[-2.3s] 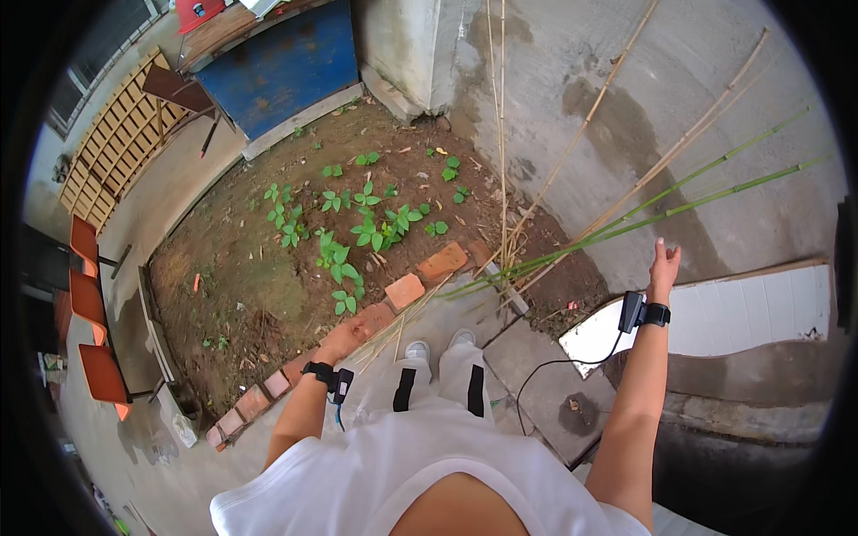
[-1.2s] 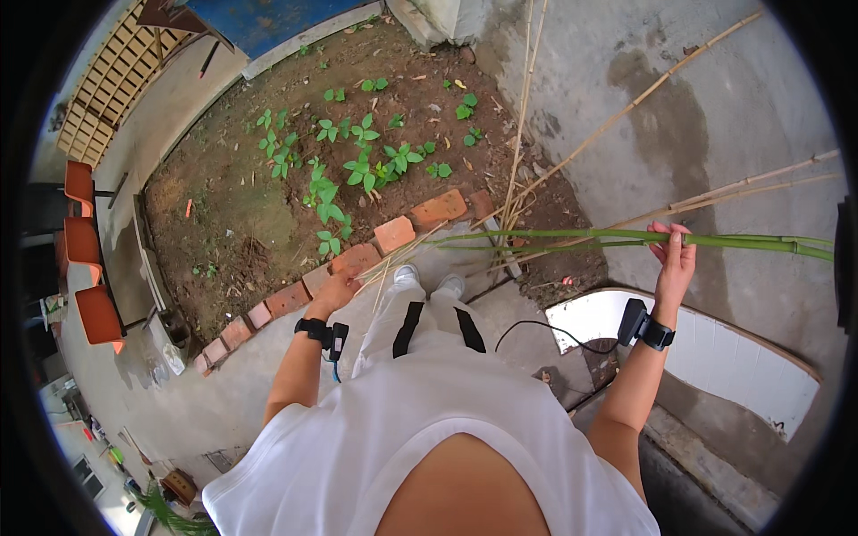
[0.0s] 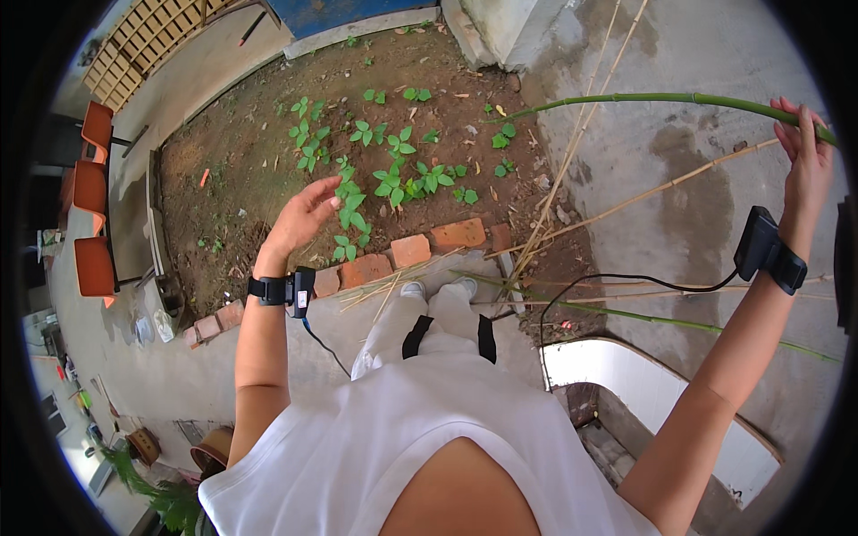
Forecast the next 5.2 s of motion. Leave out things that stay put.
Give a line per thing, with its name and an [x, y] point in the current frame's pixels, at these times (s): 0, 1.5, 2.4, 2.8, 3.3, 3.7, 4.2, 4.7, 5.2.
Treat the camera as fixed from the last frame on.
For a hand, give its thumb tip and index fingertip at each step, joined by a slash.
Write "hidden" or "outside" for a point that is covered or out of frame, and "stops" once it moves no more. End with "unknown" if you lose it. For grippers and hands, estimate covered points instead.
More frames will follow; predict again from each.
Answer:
thick green bamboo pole: [664, 98] [656, 41] outside outside outside outside outside outside outside
left hand: [336, 200]/[339, 180] outside [508, 72]/[504, 63] [541, 119]/[539, 110] [542, 109]/[537, 102] [541, 101]/[534, 91] [541, 69]/[524, 56] [542, 43]/[520, 21] [521, 26]/[507, 18]
right hand: [801, 104]/[792, 98] [672, 27]/[670, 24] outside outside outside outside outside outside outside

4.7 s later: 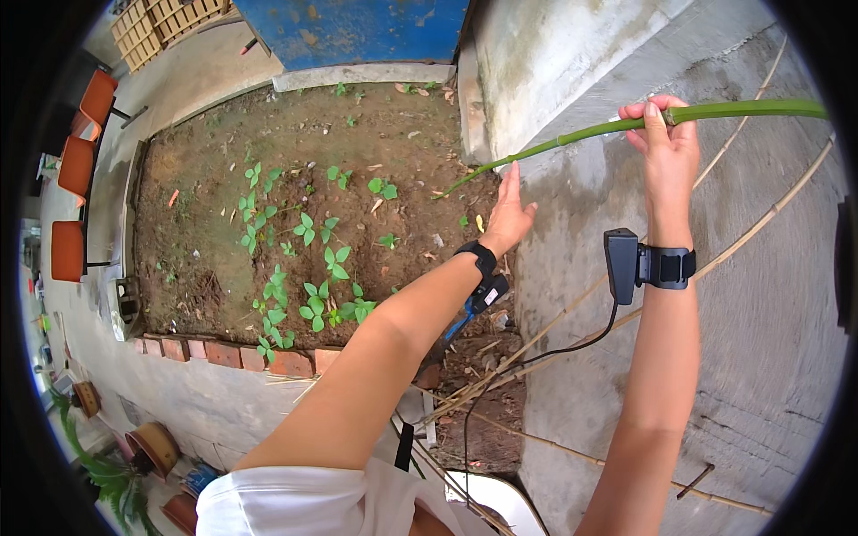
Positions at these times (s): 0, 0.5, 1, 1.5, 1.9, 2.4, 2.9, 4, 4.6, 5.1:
thick green bamboo pole: [619, 126] [596, 116] [567, 144] [548, 162] [530, 151] [535, 147] [540, 166] [663, 21] [640, 42] [531, 140]
left hand: [534, 204]/[516, 160] [509, 175]/[494, 154] [516, 169]/[509, 162] [505, 177]/[503, 169] [494, 175]/[493, 166] [492, 172]/[489, 165] [497, 182]/[492, 177] [589, 115]/[598, 77] [568, 85]/[564, 64] [492, 247]/[501, 228]
right hand: [649, 106]/[648, 101] [610, 99]/[611, 88] [595, 128]/[595, 121] [586, 115]/[579, 165] [573, 98]/[566, 145] [576, 98]/[571, 141] [580, 121]/[570, 163] [562, 74]/[601, 71] [613, 154]/[650, 143] [486, 524]/[493, 506]

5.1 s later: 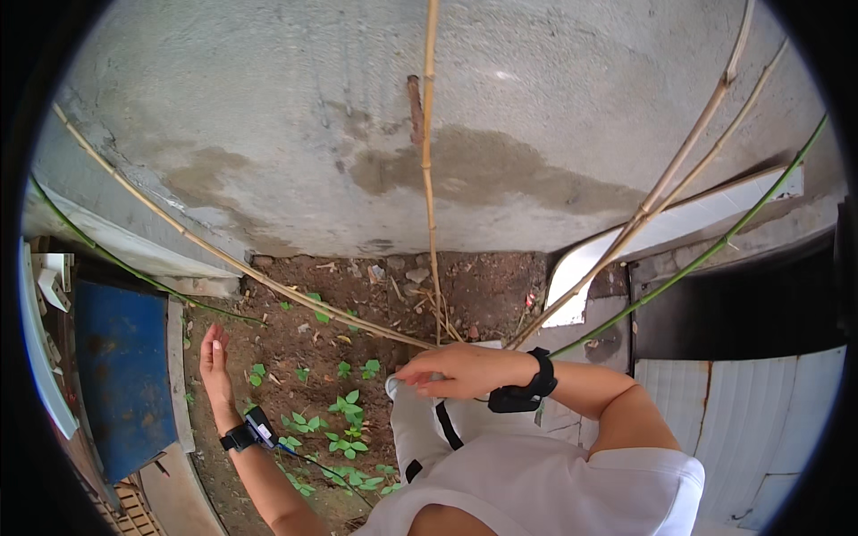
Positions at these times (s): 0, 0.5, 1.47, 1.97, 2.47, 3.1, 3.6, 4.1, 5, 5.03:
thick green bamboo pole: [114, 259] [114, 259] [114, 259] [114, 259] [114, 259] [114, 259] [114, 259] [114, 259] [62, 216] [60, 213]
thin green bamboo pole: [704, 255] [619, 292] [344, 377] [170, 393] [151, 362] [85, 274] [68, 217] [70, 232] [55, 266] [54, 266]
left hand: [217, 350]/[215, 333] [366, 389]/[362, 378] [309, 456]/[284, 422] outside/[252, 515] [186, 475]/[195, 450] [60, 311]/[56, 283] [69, 247]/[84, 234] [73, 255]/[88, 243] [69, 290]/[85, 274] [69, 290]/[84, 274]
right hand: [433, 388]/[415, 376] [660, 273]/[645, 243] unknown

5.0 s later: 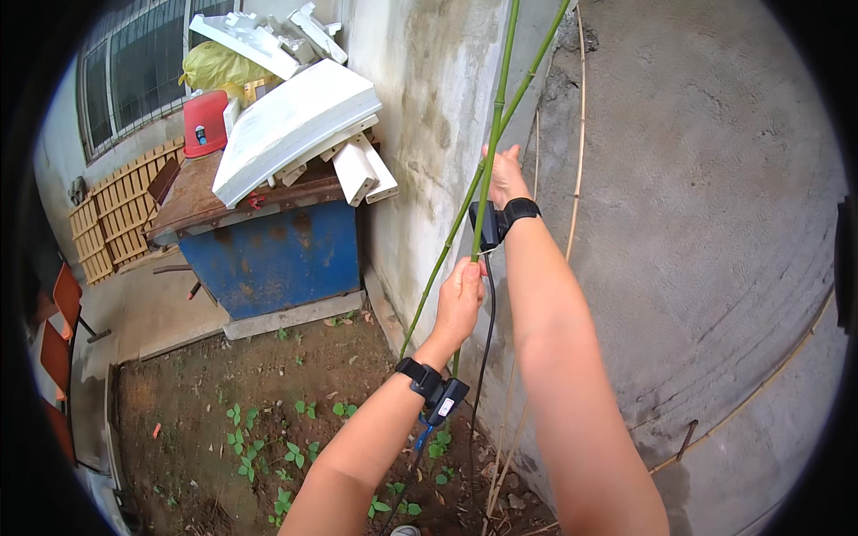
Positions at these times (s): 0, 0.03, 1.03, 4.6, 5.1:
thick green bamboo pole: [469, 196] [470, 192] [528, 336] hidden hidden
thin green bamboo pole: [479, 234] [480, 234] [577, 289] [480, 410] [473, 417]
left hand: [472, 267]/[483, 280] [474, 268]/[484, 280] [573, 306]/[576, 311] [480, 433]/[477, 432] [476, 436]/[473, 435]
right hand: [479, 146]/[514, 152] [478, 145]/[511, 151] [611, 237]/[576, 256] unknown

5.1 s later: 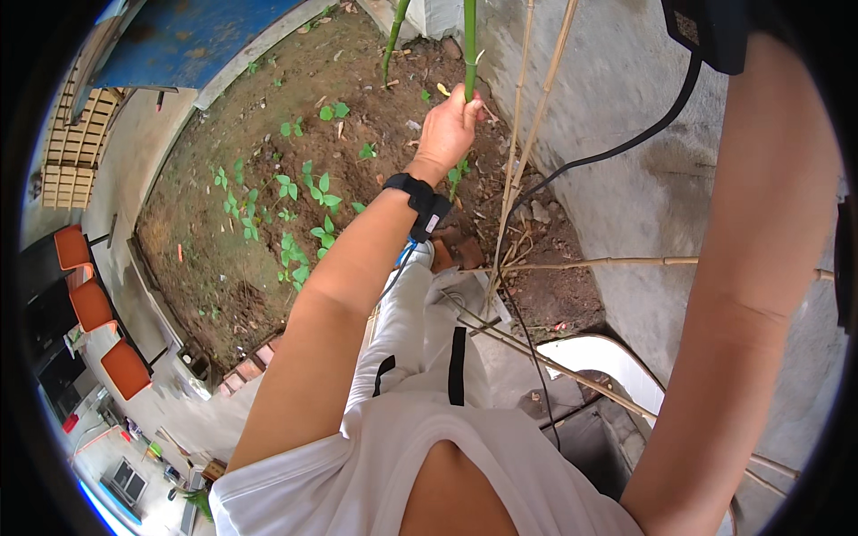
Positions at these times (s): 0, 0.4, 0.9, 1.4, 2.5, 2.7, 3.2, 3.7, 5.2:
thick green bamboo pole: hidden hidden [522, 50] [401, 157] [401, 157] [401, 157] [401, 157] [520, 251] hidden
thin green bamboo pole: [471, 74] [451, 76] [455, 73] [463, 54] [525, 133] [523, 134] [542, 119] [523, 70] outside
left hand: [477, 103]/[473, 103] [464, 108]/[461, 108] [470, 103]/[467, 104] [479, 101]/[483, 90] [509, 151]/[508, 151] [509, 153]/[507, 152] [500, 159]/[499, 157] [481, 154]/[479, 158] [470, 10]/outside

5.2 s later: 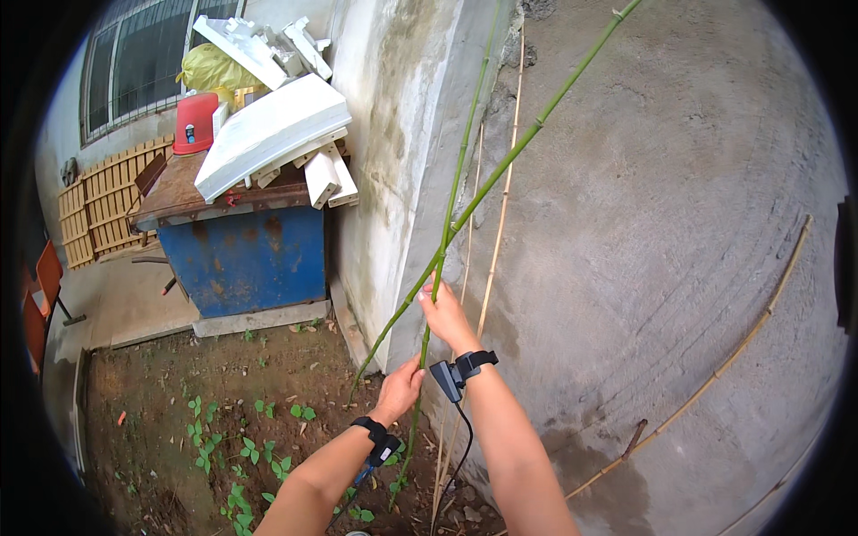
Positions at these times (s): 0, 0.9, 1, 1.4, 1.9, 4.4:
thin green bamboo pole: [440, 265] [451, 282] [441, 287] [425, 346] [410, 379] [410, 379]
dry tan bamboo pole: [704, 386] [704, 386] [704, 386] [704, 386] [704, 386] outside
left hand: [418, 376]/[416, 353] [430, 360]/[430, 342] [429, 365]/[427, 345] [428, 360]/[415, 334] [412, 371]/[396, 344] [392, 526]/[407, 518]
right hand: [418, 299]/[429, 274] [464, 274]/[488, 251] [468, 281]/[492, 257] [553, 367]/[571, 341] [651, 475]/[664, 465] unknown

